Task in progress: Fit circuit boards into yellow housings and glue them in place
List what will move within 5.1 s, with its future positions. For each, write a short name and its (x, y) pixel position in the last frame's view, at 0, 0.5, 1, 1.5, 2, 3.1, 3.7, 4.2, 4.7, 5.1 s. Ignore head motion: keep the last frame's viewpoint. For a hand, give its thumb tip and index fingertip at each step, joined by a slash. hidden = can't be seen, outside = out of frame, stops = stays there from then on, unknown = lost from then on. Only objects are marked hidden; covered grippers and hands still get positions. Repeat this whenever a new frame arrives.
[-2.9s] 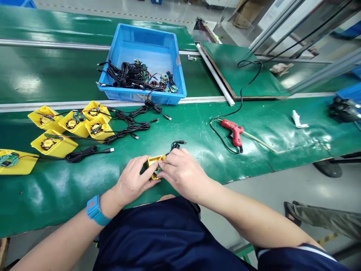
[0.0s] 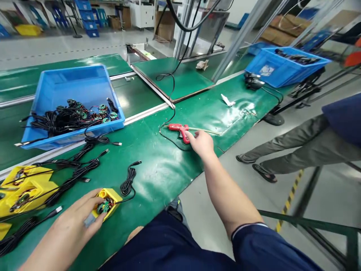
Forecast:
yellow plastic housing: (107, 203) (98, 212) (101, 203) (104, 203) (105, 204) (103, 203) (100, 207) (101, 203) (97, 210) (97, 212)
green circuit board with black cable: (104, 206) (98, 214) (101, 207) (103, 206) (103, 207) (101, 206) (98, 209) (98, 207) (96, 213) (96, 214)
red hot glue gun: (180, 131) (197, 135) (184, 141) (171, 146) (168, 146) (168, 146) (168, 146) (169, 145) (179, 149) (153, 209)
left hand: (104, 214)/(103, 202) (87, 229)/(87, 215) (98, 217)/(99, 200) (102, 212)/(103, 201) (103, 213)/(105, 203) (100, 211)/(104, 205) (94, 214)/(100, 202) (97, 213)/(98, 205) (96, 216)/(100, 206) (96, 219)/(100, 206)
right hand: (184, 133)/(192, 136) (189, 141)/(194, 145) unknown

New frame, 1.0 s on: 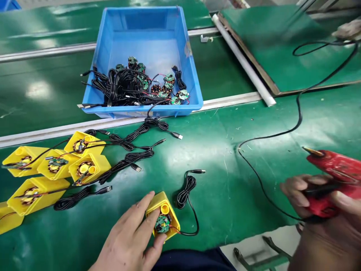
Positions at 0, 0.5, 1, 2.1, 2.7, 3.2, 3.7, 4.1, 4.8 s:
yellow plastic housing: (162, 217) (166, 220) (168, 222) (165, 219) (162, 223) (162, 216) (161, 230) (162, 235) (154, 240)
green circuit board with black cable: (162, 224) (165, 224) (166, 225) (163, 223) (161, 227) (158, 219) (160, 233) (161, 236) (153, 240)
red hot glue gun: (310, 175) (276, 173) (267, 170) (267, 170) (267, 170) (270, 168) (341, 209) outside outside
left hand: (155, 231)/(159, 210) (161, 226)/(162, 212) (162, 228)/(164, 215) (158, 223)/(165, 221) (153, 226)/(161, 215) (155, 226)/(153, 209) (158, 235)/(160, 219) (160, 242)/(160, 219) (149, 241)/(155, 227)

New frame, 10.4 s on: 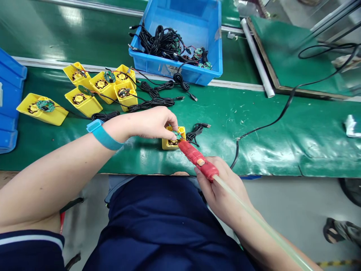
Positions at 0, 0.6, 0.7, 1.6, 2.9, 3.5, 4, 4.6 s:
yellow plastic housing: (174, 139) (175, 138) (175, 138) (175, 138) (180, 137) (182, 138) stops
red hot glue gun: (197, 159) (198, 158) (198, 159) (198, 158) (251, 123) (249, 121) stops
left hand: (175, 140)/(176, 134) (177, 140)/(176, 133) (176, 140)/(176, 133) (173, 141)/(176, 134) (175, 140)/(179, 138) (175, 139)/(180, 141) stops
right hand: (200, 169)/(196, 167) (199, 169)/(197, 167) (199, 170)/(198, 167) (207, 168)/(202, 166) (253, 124)/(250, 131) (189, 145)/(183, 141) (187, 147)/(181, 142) (186, 149)/(180, 147)

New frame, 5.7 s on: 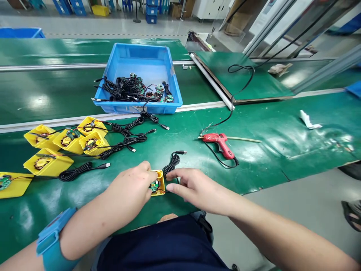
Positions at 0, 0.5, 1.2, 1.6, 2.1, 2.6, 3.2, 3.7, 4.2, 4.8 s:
left hand: (145, 188)/(153, 187) (146, 188)/(152, 190) (144, 188)/(151, 190) (149, 186)/(152, 188) (150, 187)/(151, 189) (149, 186)/(153, 186) (147, 186)/(153, 185) (150, 185)/(153, 185) (149, 186)/(154, 181) (153, 188)/(154, 186)
right hand: (167, 186)/(164, 182) (190, 195)/(196, 209) unknown

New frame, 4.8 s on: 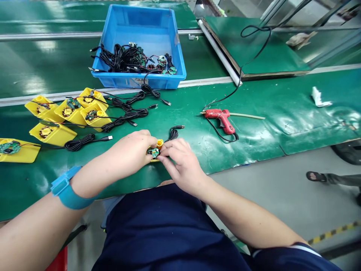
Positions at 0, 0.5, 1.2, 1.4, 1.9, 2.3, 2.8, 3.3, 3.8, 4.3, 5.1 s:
right hand: (160, 156)/(159, 161) (194, 153)/(193, 163) (162, 157)/(158, 161) (186, 159)/(185, 165) (165, 162)/(162, 160) (167, 152)/(164, 157) (172, 168)/(170, 168) (166, 158)/(167, 164) (169, 161)/(167, 162) (166, 155)/(167, 161) (165, 159)/(167, 159)

